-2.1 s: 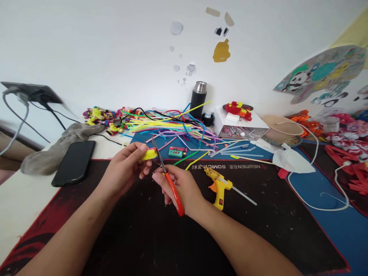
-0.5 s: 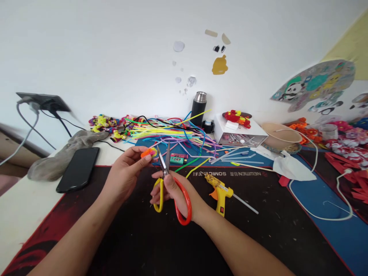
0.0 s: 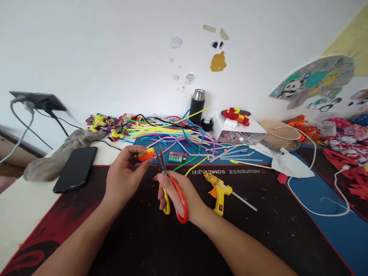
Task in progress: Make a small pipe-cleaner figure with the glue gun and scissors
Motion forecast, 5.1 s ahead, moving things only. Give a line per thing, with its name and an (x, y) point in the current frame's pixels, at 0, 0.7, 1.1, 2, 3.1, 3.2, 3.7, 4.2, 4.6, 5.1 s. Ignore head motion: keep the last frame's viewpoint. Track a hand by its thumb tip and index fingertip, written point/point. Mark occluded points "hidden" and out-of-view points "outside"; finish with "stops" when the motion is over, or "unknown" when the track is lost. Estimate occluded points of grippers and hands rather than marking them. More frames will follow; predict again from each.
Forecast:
scissors with red and yellow handles: (166, 177) (165, 179) (166, 179) (168, 174) (166, 179) (166, 179) (167, 179) (167, 176) (171, 173) (172, 172)
small orange and yellow pipe-cleaner piece: (147, 155) (150, 158) (150, 158) (144, 152) (149, 156) (149, 156) (149, 157) (144, 153) (149, 156) (158, 165)
left hand: (152, 158)/(145, 154) (152, 161)/(149, 157) (153, 161)/(149, 158) (151, 153)/(143, 151) (156, 158)/(149, 155) (157, 158)/(149, 155) (156, 159)/(149, 155) (150, 152)/(144, 151) (154, 157)/(150, 153) (162, 168)/(162, 163)
right hand: (159, 173)/(156, 187) (153, 179)/(159, 190) (153, 179)/(158, 191) (162, 168)/(154, 179) (153, 180)/(157, 189) (152, 180)/(158, 190) (152, 180)/(160, 191) (159, 170)/(157, 186) (163, 166)/(158, 178) (165, 163)/(164, 181)

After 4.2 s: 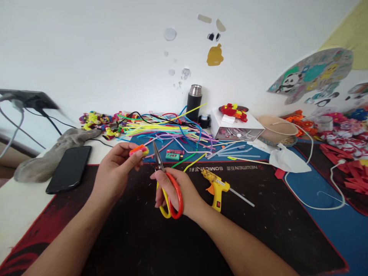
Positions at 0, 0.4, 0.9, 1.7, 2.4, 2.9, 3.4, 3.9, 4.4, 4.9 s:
scissors with red and yellow handles: (163, 174) (167, 171) (168, 170) (168, 172) (169, 169) (169, 167) (167, 170) (165, 172) (166, 174) (163, 178)
small orange and yellow pipe-cleaner piece: (139, 151) (144, 154) (153, 163) (153, 163) (145, 156) (145, 154) (143, 154) (143, 154) (137, 153) (137, 157)
left hand: (145, 150)/(139, 149) (149, 155)/(145, 151) (158, 166)/(157, 161) (160, 167)/(157, 161) (155, 159)/(151, 157) (154, 157)/(153, 153) (151, 155)/(146, 148) (152, 156)/(148, 153) (138, 145)/(138, 154) (141, 142)/(137, 159)
right hand: (154, 168)/(153, 184) (158, 164)/(154, 177) (161, 161)/(161, 180) (162, 162)/(160, 182) (165, 159)/(155, 170) (177, 156)/(154, 163) (174, 158)/(149, 167) (159, 167)/(150, 173) (153, 173)/(151, 171) (147, 182)/(148, 175)

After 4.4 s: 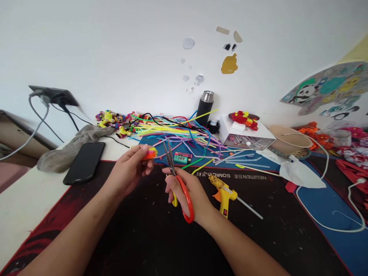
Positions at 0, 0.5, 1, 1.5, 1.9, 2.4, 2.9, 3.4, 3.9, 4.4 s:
scissors with red and yellow handles: (175, 176) (172, 180) (170, 180) (167, 182) (168, 182) (168, 183) (167, 182) (171, 180) (178, 172) (177, 174)
left hand: (152, 146)/(150, 154) (156, 143)/(149, 159) (152, 142)/(150, 158) (151, 142)/(148, 160) (152, 144)/(150, 161) (153, 145)/(151, 162) (155, 146)/(151, 162) (154, 146)/(149, 160) (157, 151)/(155, 150) (161, 156)/(153, 149)
right hand: (165, 174)/(161, 171) (158, 182)/(158, 176) (155, 183)/(156, 178) (150, 187)/(155, 185) (151, 186)/(157, 189) (151, 185)/(156, 186) (154, 183)/(159, 189) (154, 179)/(161, 188) (175, 164)/(163, 171) (171, 168)/(162, 175)

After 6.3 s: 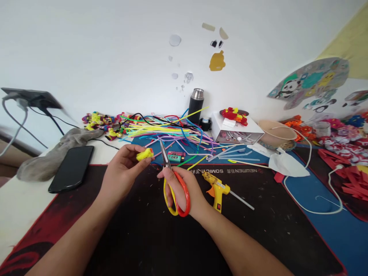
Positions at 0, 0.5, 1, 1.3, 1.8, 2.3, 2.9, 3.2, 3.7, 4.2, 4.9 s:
scissors with red and yellow handles: (170, 172) (169, 172) (166, 174) (167, 174) (165, 178) stops
left hand: (153, 157)/(144, 151) (151, 156)/(142, 150) (147, 153)/(141, 145) (148, 154)/(142, 149) (152, 158)/(146, 151) (152, 159)/(148, 152) (152, 159)/(148, 154) (152, 159)/(149, 154) (152, 159)/(150, 155) (150, 160)/(151, 156) (151, 161)/(152, 157)
right hand: (162, 167)/(157, 180) (169, 161)/(153, 172) (167, 167)/(150, 172) (161, 170)/(151, 176) (151, 177)/(151, 180) (149, 181)/(152, 180) (151, 180)/(160, 189) (154, 179)/(163, 190) (155, 178)/(162, 191) stops

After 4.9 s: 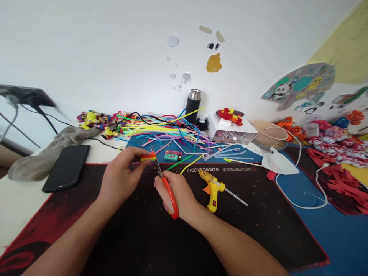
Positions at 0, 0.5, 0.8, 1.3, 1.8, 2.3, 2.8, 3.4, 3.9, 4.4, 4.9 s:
scissors with red and yellow handles: (163, 177) (162, 178) (162, 178) (161, 180) (161, 179) (163, 177) (162, 176) (167, 169) (166, 172) (163, 174) (162, 176)
small orange and yellow pipe-cleaner piece: (148, 157) (148, 157) (147, 157) (146, 157) (146, 157) (150, 159) (150, 159) (145, 153) (143, 150) (142, 150) (148, 153)
left hand: (149, 159)/(150, 156) (150, 159)/(146, 154) (151, 159)/(148, 154) (150, 159)/(146, 154) (152, 159)/(147, 154) (154, 163)/(149, 156) (155, 162)/(149, 157) (150, 156)/(143, 149) (145, 151)/(138, 145) (146, 154)/(138, 149) (151, 158)/(147, 152)
right hand: (154, 178)/(159, 189) (153, 180)/(156, 190) (154, 180)/(154, 188) (147, 180)/(153, 189) (144, 182)/(150, 186) (147, 179)/(154, 187) (148, 175)/(156, 189) (160, 165)/(157, 178) (158, 168)/(153, 180) (155, 172)/(150, 178) (150, 176)/(150, 184)

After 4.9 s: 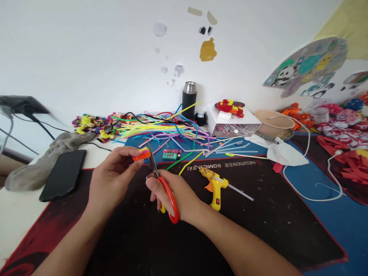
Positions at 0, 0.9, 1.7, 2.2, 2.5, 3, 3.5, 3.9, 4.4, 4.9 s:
right hand: (144, 180)/(147, 186) (142, 180)/(150, 186) (144, 179)/(158, 191) (146, 177)/(150, 183) (147, 176)/(149, 183) (142, 181)/(151, 188) (142, 181)/(153, 190) (142, 182)/(156, 192) (143, 183)/(156, 194) (143, 183)/(151, 194)

